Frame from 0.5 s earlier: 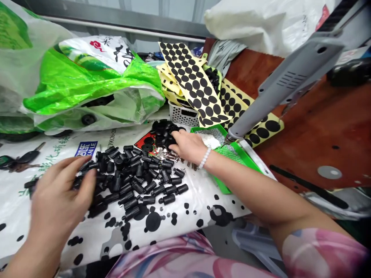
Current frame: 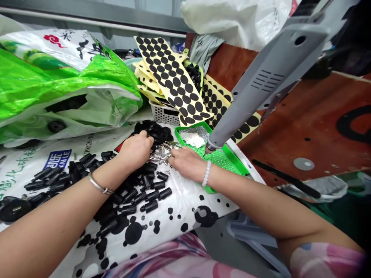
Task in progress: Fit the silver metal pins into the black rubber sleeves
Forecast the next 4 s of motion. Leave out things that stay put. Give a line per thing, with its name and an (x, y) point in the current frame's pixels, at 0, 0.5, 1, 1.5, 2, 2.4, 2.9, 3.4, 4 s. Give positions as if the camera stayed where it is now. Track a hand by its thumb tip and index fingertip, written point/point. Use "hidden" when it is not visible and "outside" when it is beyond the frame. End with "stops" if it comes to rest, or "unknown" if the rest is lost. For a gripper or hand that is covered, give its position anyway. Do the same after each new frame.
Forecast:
round black rubber cap: hidden (141, 147) (146, 152) (154, 155) (153, 159) (152, 163) (154, 165) (154, 169) (150, 175)
small silver metal pin: hidden hidden (161, 154) (159, 153) (156, 157) (154, 160) (158, 158) hidden hidden
left hand: (152, 148)/(151, 146) (147, 150)/(142, 142) (147, 148)/(146, 145) (155, 149)/(153, 148) (157, 156)/(156, 155) (154, 157)/(152, 156) (157, 163)/(158, 159) (151, 174)/(157, 181) (144, 176)/(154, 176)
right hand: (175, 162)/(175, 166) (169, 158)/(169, 159) (167, 155)/(160, 156) (163, 153)/(160, 155) (160, 158)/(161, 160) (158, 167)/(153, 163) (160, 167)/(158, 169) (155, 175)/(153, 167) (142, 192)/(143, 164)

